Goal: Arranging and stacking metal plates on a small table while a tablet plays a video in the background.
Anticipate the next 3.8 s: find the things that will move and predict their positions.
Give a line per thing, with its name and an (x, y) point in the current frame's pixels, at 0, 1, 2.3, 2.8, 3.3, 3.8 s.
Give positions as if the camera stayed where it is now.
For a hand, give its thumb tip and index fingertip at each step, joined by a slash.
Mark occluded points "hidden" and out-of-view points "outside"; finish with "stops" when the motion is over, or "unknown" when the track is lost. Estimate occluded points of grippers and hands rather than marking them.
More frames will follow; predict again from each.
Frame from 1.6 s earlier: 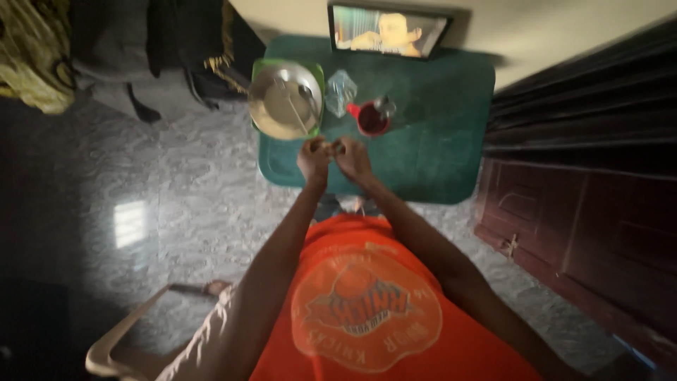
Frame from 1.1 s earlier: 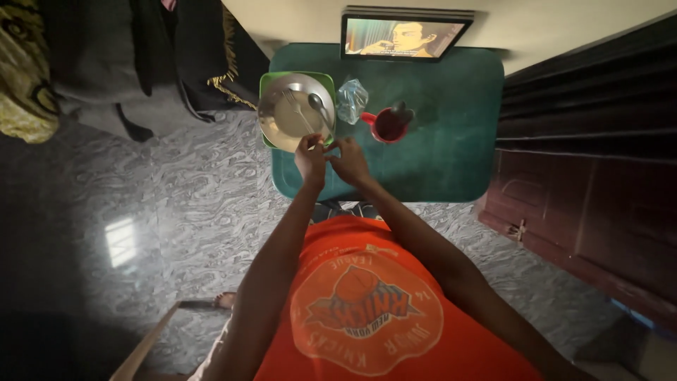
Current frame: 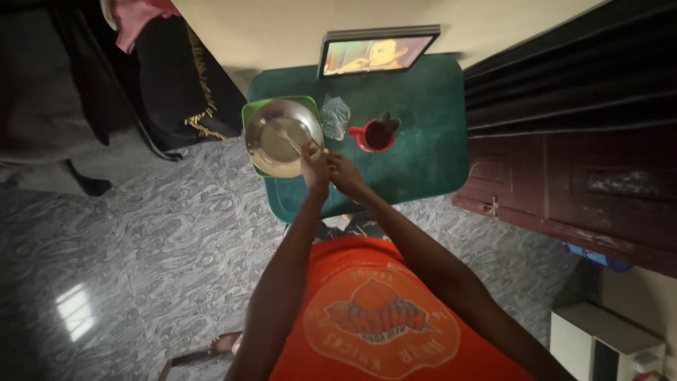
metal spoon: (310, 138) (346, 181) (335, 195) (336, 195) (355, 190) (359, 172)
left hand: (325, 153)/(314, 142) (346, 179)/(349, 173) (333, 201)/(333, 198) (332, 201)/(331, 199) (347, 195)/(346, 193) (348, 178)/(347, 175)
right hand: (326, 172)/(322, 161) (365, 195)/(360, 175) (341, 196)/(349, 194) (341, 200)/(348, 197) (362, 194)/(371, 195) (371, 174)/(378, 170)

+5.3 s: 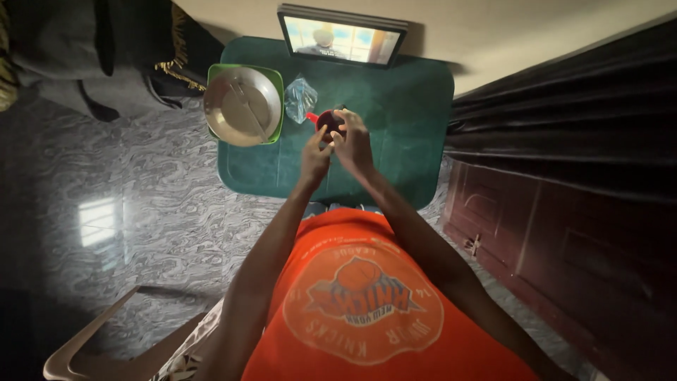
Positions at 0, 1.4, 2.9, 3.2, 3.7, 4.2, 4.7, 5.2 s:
metal fork: (252, 113) (257, 104) (248, 123) (256, 153) (293, 168) hidden hidden hidden
left hand: (332, 144)/(325, 126) (267, 122)/(268, 116) (273, 127)/(269, 134) (269, 137)/(266, 139) (290, 133)/(284, 158) (312, 181)/(327, 196) (322, 177)/(316, 207) (325, 176)/(319, 191)
right hand: (335, 133)/(338, 112) (258, 142)/(257, 127) (267, 161)/(268, 153) (264, 171)/(280, 160) (302, 172)/(303, 170) (308, 183)/(309, 185) (304, 185)/(313, 189) (305, 157)/(318, 171)

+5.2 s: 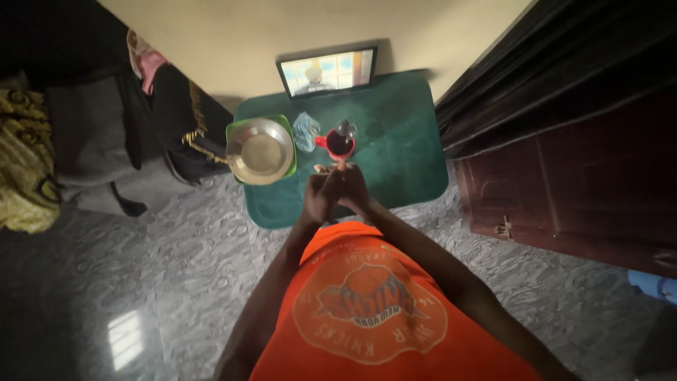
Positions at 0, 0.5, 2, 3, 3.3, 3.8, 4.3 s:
metal fork: hidden (308, 173) (343, 116) (328, 114) stops
left hand: (339, 176)/(337, 192) (281, 140)/(282, 166) (339, 116)/(341, 111) (330, 157)/(331, 154) (320, 160)/(322, 156) (292, 167)/(294, 163) (286, 173)/(288, 170)
right hand: (318, 170)/(332, 180) (310, 179)/(312, 175) (344, 125)/(345, 123) (334, 155)/(336, 156) (325, 158)/(325, 158) (306, 176)/(308, 175) (304, 176)/(307, 176)

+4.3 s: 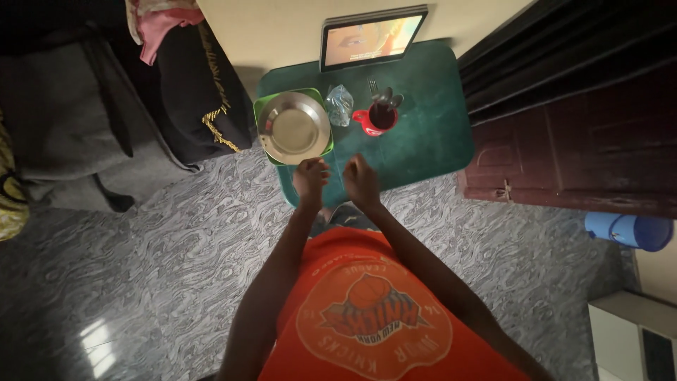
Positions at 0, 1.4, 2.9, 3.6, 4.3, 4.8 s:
round metal plate: (293, 128) (318, 134) (323, 178) (333, 174) (413, 140) (410, 150)
left hand: (321, 162)/(321, 158) (298, 159)/(282, 160) (277, 174)/(293, 163) (288, 173)/(309, 160) (376, 163)/(371, 132) (384, 179)/(382, 151)
right hand: (347, 165)/(350, 166) (347, 155)/(348, 143) (356, 180)/(349, 170) (362, 173)/(350, 168) (434, 130)/(419, 119) (433, 138)/(414, 119)

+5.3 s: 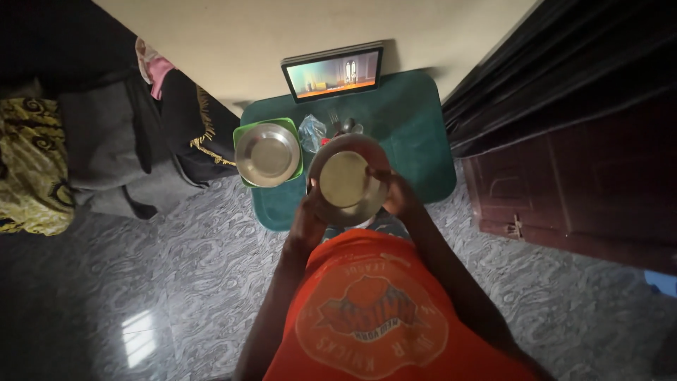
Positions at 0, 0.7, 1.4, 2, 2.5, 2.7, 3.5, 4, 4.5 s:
round metal plate: (347, 180) (310, 202) (404, 152) (419, 140) (404, 136) (403, 128) (395, 122) stops
left hand: (311, 189)/(326, 175) (293, 210)/(304, 200) (344, 176)/(366, 171) (373, 155)/(382, 155) (352, 153)/(361, 155) (361, 150)/(363, 156) (377, 175)/(363, 168) (308, 199)/(309, 202) (262, 192)/(268, 202)
right hand: (373, 169)/(362, 159) (352, 198)/(345, 197) (415, 165)/(406, 157) (428, 149)/(419, 145) (418, 154)/(416, 146) (418, 149)/(417, 137) (416, 155)/(417, 147) (412, 173)/(408, 176) (320, 199)/(319, 194)

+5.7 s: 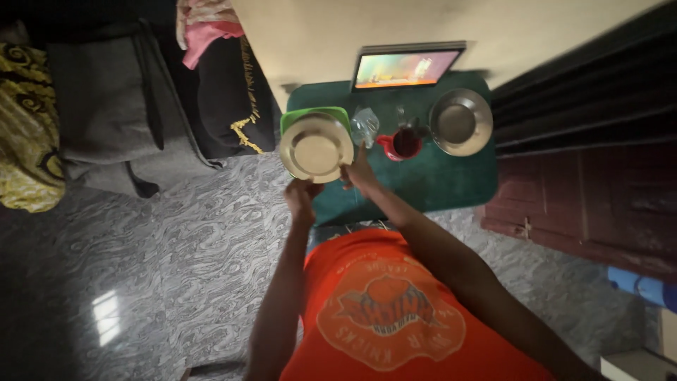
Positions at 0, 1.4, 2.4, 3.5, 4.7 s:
round metal plate: (316, 149) (417, 191) (437, 200) (440, 195) (462, 194)
left hand: (308, 180)/(311, 182) (385, 205)/(383, 202) (394, 212)/(389, 202) (403, 211)/(395, 197) (330, 180)/(334, 186)
right hand: (343, 167)/(364, 142) (426, 200)/(423, 202) (448, 211)/(447, 202) (455, 201)/(448, 199) (396, 189)/(392, 187)

